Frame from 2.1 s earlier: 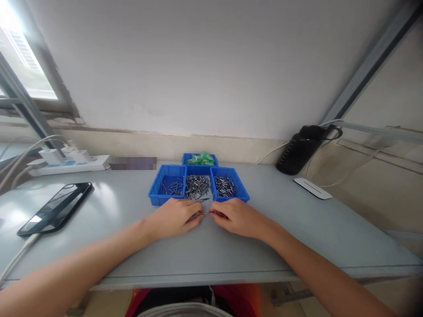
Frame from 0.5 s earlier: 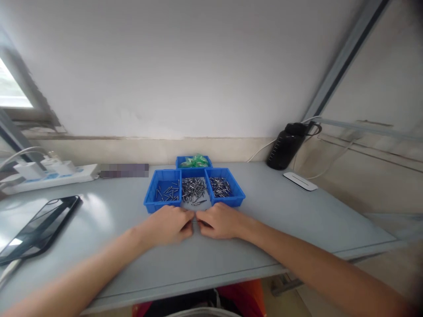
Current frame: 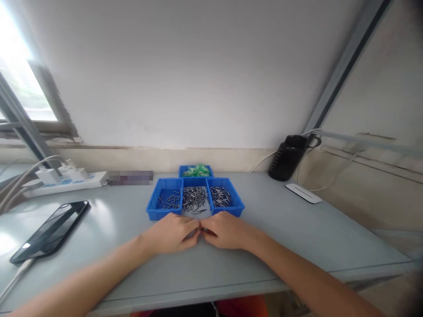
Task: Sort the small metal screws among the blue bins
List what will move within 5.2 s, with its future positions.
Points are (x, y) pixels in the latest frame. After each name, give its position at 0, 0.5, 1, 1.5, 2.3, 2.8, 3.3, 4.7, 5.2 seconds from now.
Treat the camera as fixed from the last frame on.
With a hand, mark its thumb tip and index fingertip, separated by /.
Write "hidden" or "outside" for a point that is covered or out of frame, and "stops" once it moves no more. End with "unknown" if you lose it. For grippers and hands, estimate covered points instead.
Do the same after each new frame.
left hand: (197, 234)/(195, 235) (195, 233)/(195, 235) (197, 233)/(194, 234) (200, 235)/(197, 234) (197, 229)/(197, 230) (199, 229)/(201, 230) (198, 231)/(194, 232) (197, 233)/(194, 236) (199, 231)/(201, 229)

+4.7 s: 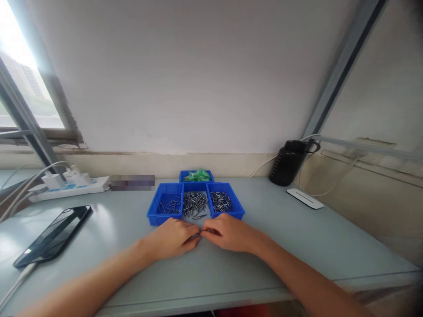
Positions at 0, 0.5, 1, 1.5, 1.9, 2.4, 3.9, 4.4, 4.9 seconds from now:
left hand: (198, 239)/(195, 241) (200, 236)/(202, 234) (196, 235)/(196, 236) (196, 240)/(192, 243) (194, 239)/(192, 240) (200, 237)/(202, 235) (200, 236)/(198, 236) (200, 237)/(202, 235) (199, 240)/(194, 241)

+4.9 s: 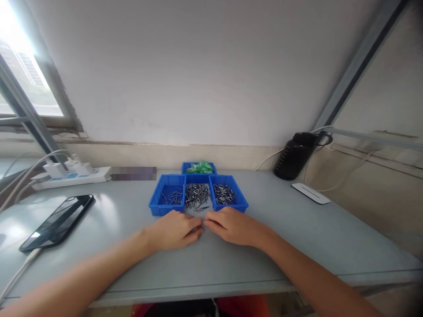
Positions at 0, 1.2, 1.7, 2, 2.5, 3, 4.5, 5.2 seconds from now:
small metal screw: hidden hidden hidden (197, 210) (197, 210) (200, 222) (203, 218) (203, 220)
left hand: (199, 231)/(195, 232) (197, 220)/(197, 219) (192, 211)/(188, 211) (200, 236)/(196, 236) (181, 265)/(194, 250) (197, 226)/(195, 223) (199, 219)/(200, 222) (201, 223)/(202, 221)
right hand: (209, 222)/(214, 230) (206, 227)/(202, 220) (205, 225)/(201, 213) (206, 224)/(201, 209) (206, 224)/(201, 212) (207, 222)/(207, 224) (208, 220)/(210, 226) (207, 222)/(212, 229)

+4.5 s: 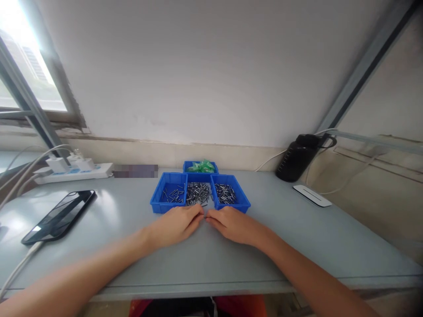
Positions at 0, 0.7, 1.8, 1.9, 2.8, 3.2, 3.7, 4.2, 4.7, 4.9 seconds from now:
right hand: (210, 219)/(211, 225) (208, 220)/(213, 228) (210, 222)/(215, 230) (211, 222)/(216, 230) (210, 220)/(212, 229) (209, 222)/(212, 228) (209, 230)/(210, 230) (211, 220)/(215, 228) (212, 223)/(213, 229) (213, 223)/(216, 228)

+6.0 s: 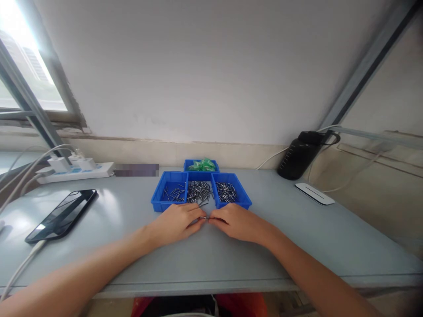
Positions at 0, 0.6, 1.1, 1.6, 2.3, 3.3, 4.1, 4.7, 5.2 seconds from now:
left hand: (203, 221)/(205, 220) (203, 224)/(200, 224) (203, 223)/(198, 224) (203, 222)/(197, 224) (202, 222)/(196, 227) (200, 227)/(203, 226) (204, 225)/(203, 223) (202, 223)/(198, 227) (201, 223)/(197, 225)

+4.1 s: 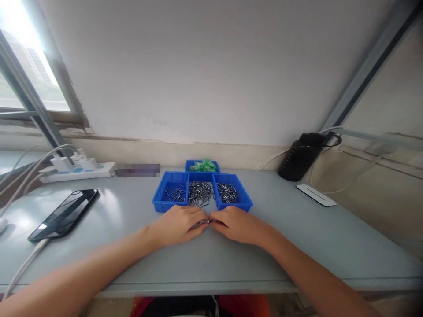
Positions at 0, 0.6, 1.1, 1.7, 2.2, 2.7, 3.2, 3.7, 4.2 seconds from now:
left hand: (205, 225)/(204, 224) (203, 223)/(199, 227) (202, 223)/(198, 226) (206, 226)/(208, 224) (200, 226)/(201, 225) (201, 223)/(196, 225) (204, 224)/(202, 226) (203, 224)/(197, 228) (205, 223)/(200, 225)

